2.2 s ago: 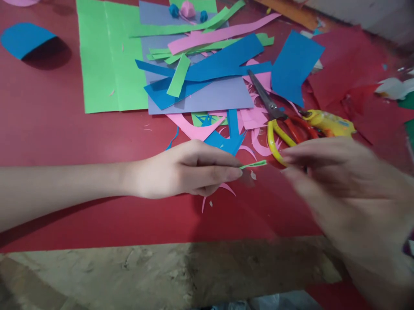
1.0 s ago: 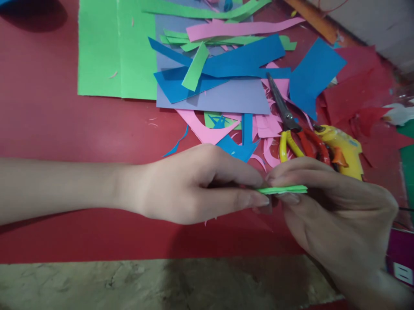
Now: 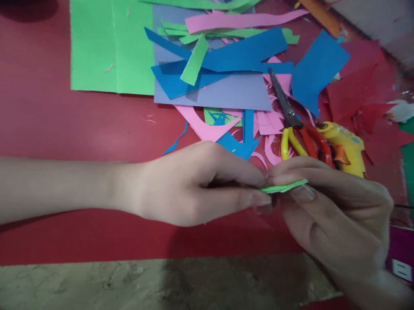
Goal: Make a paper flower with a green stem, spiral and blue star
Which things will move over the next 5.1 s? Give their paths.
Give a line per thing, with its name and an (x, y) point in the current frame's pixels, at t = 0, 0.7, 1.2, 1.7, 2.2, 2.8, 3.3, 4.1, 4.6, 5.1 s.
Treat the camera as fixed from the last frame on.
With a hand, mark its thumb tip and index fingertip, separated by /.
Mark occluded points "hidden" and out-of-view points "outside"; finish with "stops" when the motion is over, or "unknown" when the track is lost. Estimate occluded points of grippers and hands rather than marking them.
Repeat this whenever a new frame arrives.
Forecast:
folded green paper stem: (281, 188) (277, 193) (276, 196) (279, 195) (275, 193) (272, 191) (271, 191) (267, 193) (272, 195) (272, 185)
left hand: (264, 200)/(261, 216) (260, 200)/(243, 227) (257, 198)/(240, 226) (254, 196)/(246, 218) (254, 196)/(264, 222) (257, 195)/(264, 218) (257, 194)/(266, 229) (253, 193)/(247, 226) (260, 197)/(243, 228) (254, 189)/(259, 224)
right hand: (285, 187)/(283, 181) (262, 193)/(268, 185) (264, 192)/(271, 190) (265, 194)/(275, 189) (277, 195)/(282, 187) (284, 194)/(296, 202) (278, 192)/(276, 188) (274, 190)/(274, 196) (283, 191)/(284, 196) unknown

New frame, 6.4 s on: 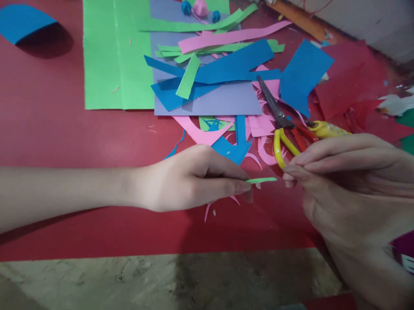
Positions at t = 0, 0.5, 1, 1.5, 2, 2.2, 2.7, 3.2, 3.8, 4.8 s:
folded green paper stem: (259, 180) (260, 180) (260, 179) (261, 179) (260, 178) (259, 180) (257, 183) (261, 186) (263, 168) (307, 195)
left hand: (245, 186)/(251, 210) (246, 186)/(250, 211) (247, 185)/(251, 211) (246, 185)/(250, 211) (247, 185)/(245, 211) (246, 187)/(246, 210) (246, 189)/(245, 211) (252, 183)/(241, 211) (251, 174)/(244, 177) unknown
right hand: (281, 164)/(290, 165) (301, 146)/(292, 135) (294, 157)/(295, 150) (317, 157)/(312, 168) (286, 159)/(286, 161) (272, 166)/(276, 138) (252, 184)/(259, 181) (257, 183)/(264, 183) (279, 181)/(268, 170) unknown

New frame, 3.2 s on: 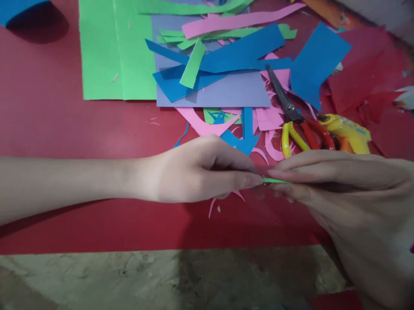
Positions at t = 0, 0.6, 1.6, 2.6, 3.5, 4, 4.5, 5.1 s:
folded green paper stem: (272, 181) (273, 162) (328, 191) hidden hidden hidden (324, 190) (185, 186)
left hand: (262, 178)/(250, 207) (261, 169)/(252, 172) unknown
right hand: (266, 178)/(275, 178) (291, 176)/(279, 164) unknown

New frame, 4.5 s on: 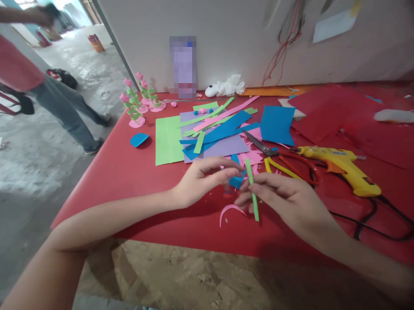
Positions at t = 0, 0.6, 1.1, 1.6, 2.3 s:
folded green paper stem: (252, 189) (199, 197) stops
small blue paper star: (196, 113) (196, 113) (196, 113) (198, 114) (221, 154)
left hand: (240, 173)/(245, 183) (211, 181)/(209, 195) (213, 184)/(211, 197) (212, 185)/(212, 197) (212, 188)/(210, 199)
right hand: (243, 183)/(238, 193) (215, 106)/(216, 106) (202, 110)/(205, 104) (196, 116)/(198, 112) (228, 156)/(232, 149)

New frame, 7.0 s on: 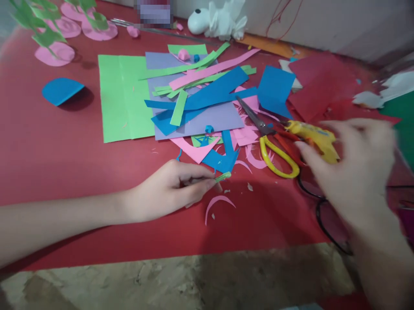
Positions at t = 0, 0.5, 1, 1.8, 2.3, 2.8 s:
small blue paper star: (209, 129) (210, 128) (257, 135) hidden (284, 142) (258, 158)
yellow hot glue gun: (316, 138) (305, 133) stops
left hand: (213, 183)/(214, 200) (214, 184)/(207, 203) (214, 182)/(218, 196) (212, 181)/(221, 193) (212, 182)/(218, 198) (214, 181)/(210, 202)
right hand: (283, 145)/(313, 130) (211, 134)/(211, 127) (250, 145)/(256, 123) (337, 113)/(264, 121) (273, 157)/(287, 125) (261, 164)/(257, 151)

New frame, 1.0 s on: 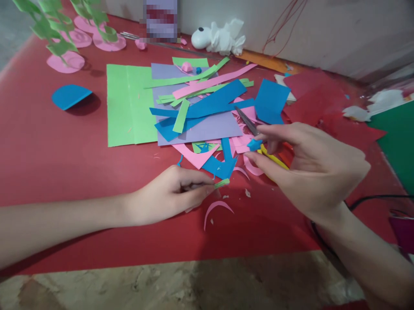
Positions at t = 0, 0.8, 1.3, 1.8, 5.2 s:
folded green paper stem: (219, 184) (220, 185) (220, 184) (221, 184) (219, 193)
small blue paper star: (254, 146) hidden (277, 153) (254, 166) hidden
left hand: (213, 187)/(217, 202) (212, 186)/(220, 198) (212, 187)/(217, 203) (214, 187)/(210, 207) (213, 195)/(206, 215)
right hand: (248, 153)/(253, 134) (322, 130)/(261, 133) (269, 165)/(281, 138) (258, 172)/(254, 159) unknown

